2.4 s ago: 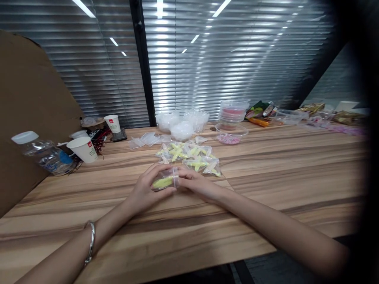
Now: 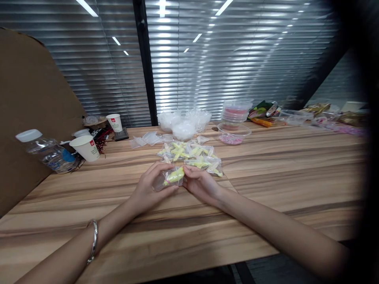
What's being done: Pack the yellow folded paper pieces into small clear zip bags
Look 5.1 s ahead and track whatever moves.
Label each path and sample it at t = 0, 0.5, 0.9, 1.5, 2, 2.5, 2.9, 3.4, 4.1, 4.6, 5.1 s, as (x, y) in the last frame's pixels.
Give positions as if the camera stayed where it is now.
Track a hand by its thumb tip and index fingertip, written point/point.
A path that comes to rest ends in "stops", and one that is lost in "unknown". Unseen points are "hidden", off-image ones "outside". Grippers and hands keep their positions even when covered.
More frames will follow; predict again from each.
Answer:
small clear zip bag: (171, 177) (170, 179) (169, 179) (168, 179) (167, 178) (167, 172) (167, 170) (170, 173) stops
yellow folded paper piece: (174, 176) (172, 178) (170, 178) (166, 181) (165, 180) (167, 172) (167, 170) (167, 172) (168, 174) (169, 175) (171, 173)
right hand: (184, 169)/(181, 169) (182, 172)/(178, 174) (182, 171)/(178, 180) (177, 179)/(167, 182) (177, 176)/(170, 179) unknown

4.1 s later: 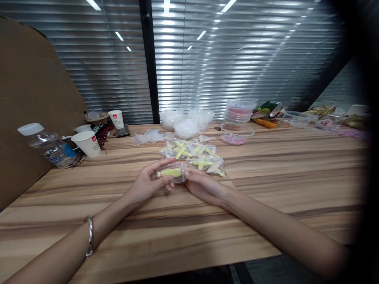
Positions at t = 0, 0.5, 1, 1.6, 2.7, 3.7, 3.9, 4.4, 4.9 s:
small clear zip bag: (173, 173) (173, 173) (175, 172) (177, 164) (176, 166) stops
yellow folded paper piece: (171, 172) (171, 173) (173, 171) (177, 162) (177, 165) (182, 163) (184, 162) (187, 163) (187, 161)
left hand: (174, 178)/(176, 160) (176, 180)/(179, 162) (175, 177)/(179, 164) (167, 167)/(168, 156) stops
right hand: (184, 173)/(170, 172) (183, 173)/(172, 172) (183, 171)/(175, 168) (188, 160)/(179, 159) (188, 165)/(179, 159) (192, 159)/(186, 157) (193, 158)/(185, 155) (195, 155)/(184, 152) (194, 157)/(194, 159)

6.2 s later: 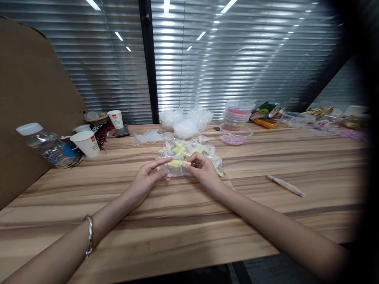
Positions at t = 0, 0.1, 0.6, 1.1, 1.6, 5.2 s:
small clear zip bag: (175, 167) (174, 167) (169, 165) (169, 169) (168, 169) (165, 176)
yellow folded paper piece: (178, 163) (177, 163) (170, 162) (168, 167) (166, 169) (166, 176)
left hand: (169, 170)/(172, 159) (169, 170)/(171, 158) (165, 167)/(166, 152) (167, 168)/(169, 157) (169, 170)/(169, 157) (167, 170)/(161, 161)
right hand: (184, 164)/(188, 164) (184, 165)/(185, 163) (184, 165)/(180, 162) (180, 171)/(181, 169) (177, 177)/(178, 173) (295, 200)/(265, 181)

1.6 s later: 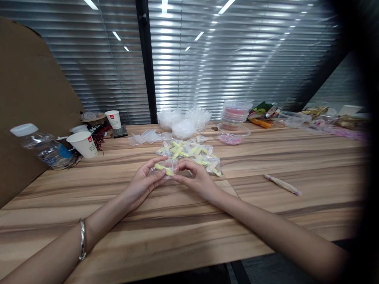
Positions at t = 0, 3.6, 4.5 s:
small clear zip bag: (165, 169) (162, 176) (167, 179)
yellow folded paper piece: (163, 169) (163, 177) (169, 178)
cream folded paper piece with purple tips: (283, 185) hidden (171, 165)
left hand: (166, 171)/(167, 157) (164, 170)/(159, 161) (168, 171)/(168, 162)
right hand: (174, 177)/(176, 174) (291, 199)/(262, 180) (190, 160)/(188, 161)

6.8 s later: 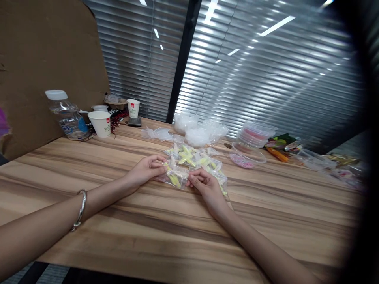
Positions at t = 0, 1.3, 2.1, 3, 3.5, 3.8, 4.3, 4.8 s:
small clear zip bag: (175, 177) (174, 175) (177, 185) (181, 188) (183, 184) (182, 184) (179, 188) (173, 192)
yellow folded paper piece: (174, 178) (171, 174) (174, 184) (177, 187) (181, 182) (182, 184) (177, 188) (173, 191)
cream folded paper piece with purple tips: (180, 173) (178, 175) (177, 181) (180, 182) (182, 176) (181, 177) (177, 182) (172, 184)
left hand: (170, 169)/(168, 163) (173, 174)/(172, 164) (176, 183)/(174, 172) (176, 179)/(177, 177) (174, 170)/(175, 174) (175, 173)/(176, 175) stops
right hand: (191, 175)/(190, 177) (189, 179)/(187, 176) (189, 182)/(194, 176) (186, 185)/(184, 182) (191, 182)/(190, 180) (192, 183)/(188, 178) (186, 189)/(182, 183) (184, 196)/(170, 187)

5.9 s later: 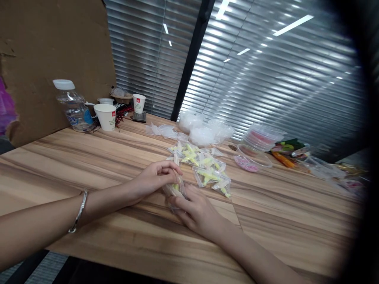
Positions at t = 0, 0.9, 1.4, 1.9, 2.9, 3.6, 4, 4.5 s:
small clear zip bag: (175, 192) (168, 194) (167, 193) (167, 190) (174, 183) (175, 185) (176, 185) (179, 181)
yellow folded paper piece: (175, 188) (168, 192) (165, 190) (166, 188) (173, 181) (173, 184) (174, 185) (176, 180)
cream folded paper piece with purple tips: hidden (167, 195) (167, 196) (167, 192) (173, 177) (175, 180) (176, 179) (179, 179)
left hand: (179, 179)/(182, 176) (174, 181)/(174, 175) (168, 182)/(172, 176) (170, 180)/(173, 175) (175, 166)/(177, 164) (178, 173)/(177, 167) (178, 172)/(178, 165) (174, 164)/(177, 159)
right hand: (176, 206)/(171, 207) (172, 209)/(170, 212) (170, 210)/(168, 213) (171, 209)/(165, 208) (181, 192)/(171, 188) (178, 193)/(170, 189) (179, 192)/(171, 188) (181, 189)/(181, 166)

